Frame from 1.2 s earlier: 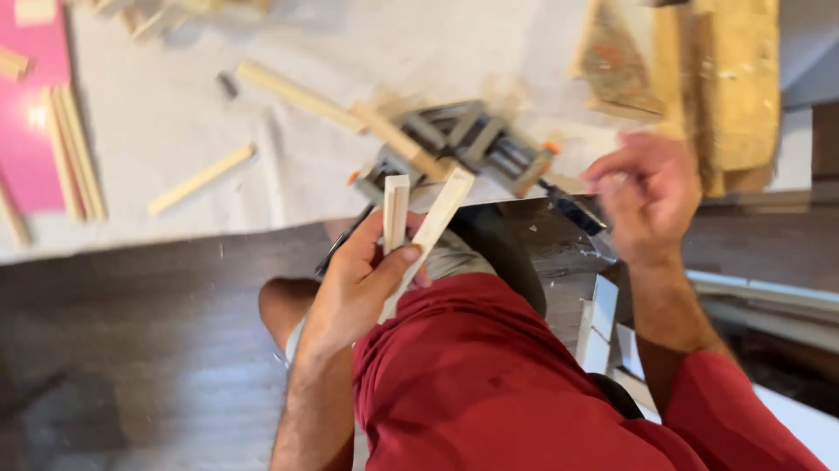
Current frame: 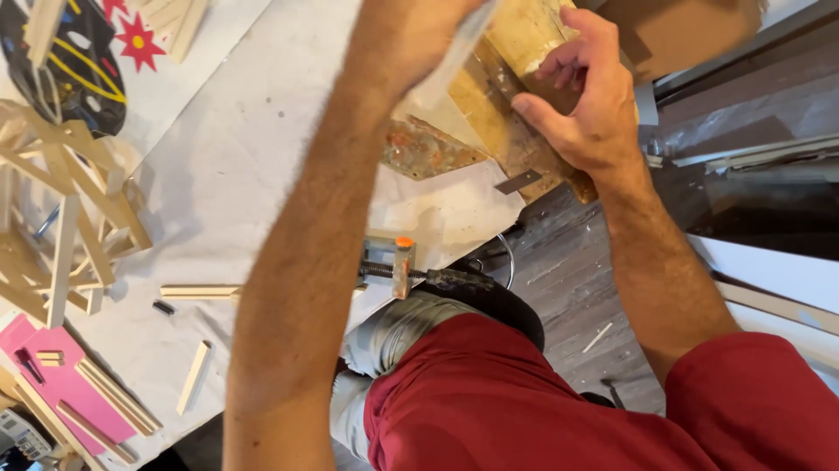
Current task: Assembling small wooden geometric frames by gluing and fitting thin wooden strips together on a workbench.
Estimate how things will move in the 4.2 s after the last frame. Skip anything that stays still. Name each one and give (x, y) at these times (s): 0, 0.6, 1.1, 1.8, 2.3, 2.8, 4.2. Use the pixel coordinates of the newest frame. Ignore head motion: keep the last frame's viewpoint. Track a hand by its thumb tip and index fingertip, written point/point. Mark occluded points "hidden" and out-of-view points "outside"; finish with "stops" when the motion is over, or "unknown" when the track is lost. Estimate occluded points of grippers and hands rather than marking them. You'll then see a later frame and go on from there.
thin pale wooden strip: (455, 55) (493, 74) hidden hidden hidden hidden hidden
thin pale wooden strip: hidden (460, 85) (383, 159) (347, 135) (483, 87) (455, 58) hidden
thin pale wooden strip: hidden (453, 109) (374, 170) (420, 212) (432, 226) hidden (369, 274)
wooden-handled hammer: (535, 124) (535, 124) (535, 124) (535, 124) (535, 124) (535, 124) (518, 124)
left hand: outside (477, 42)/(477, 45) (396, 189)/(361, 176) (406, 203)/(418, 199) (422, 224)/(446, 225) (314, 253)/(342, 242) (363, 276)/(365, 268)
right hand: (515, 96)/(560, 21) (490, 121)/(532, 63) unknown

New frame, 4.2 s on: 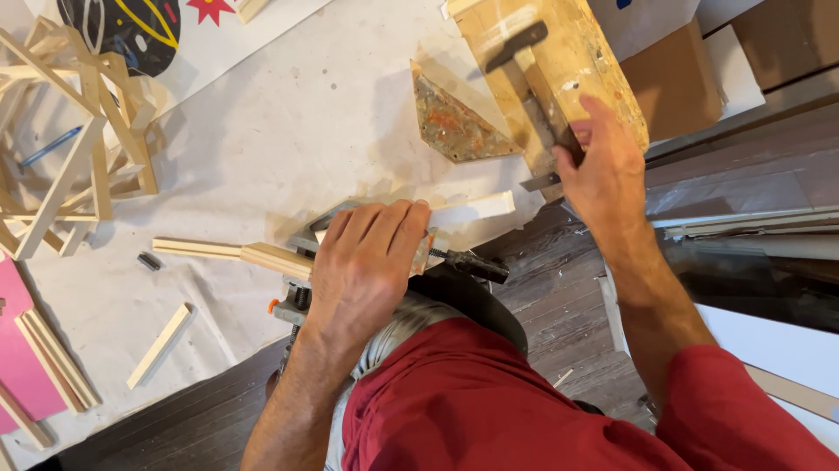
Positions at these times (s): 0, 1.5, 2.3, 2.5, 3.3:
thin pale wooden strip: (426, 218) (541, 14) (363, 65) (112, 286) (164, 469)
wooden-handled hammer: (556, 128) (572, 159) stops
left hand: (421, 219)/(422, 213) (506, 45)/outside (362, 101)/(356, 65) (127, 287)/(119, 283) (168, 468)/(169, 462)
right hand: (560, 148)/(581, 97) (642, 76)/(646, 59) (627, 78)/(639, 64) (619, 73)/(624, 61) (190, 434)/(158, 392)

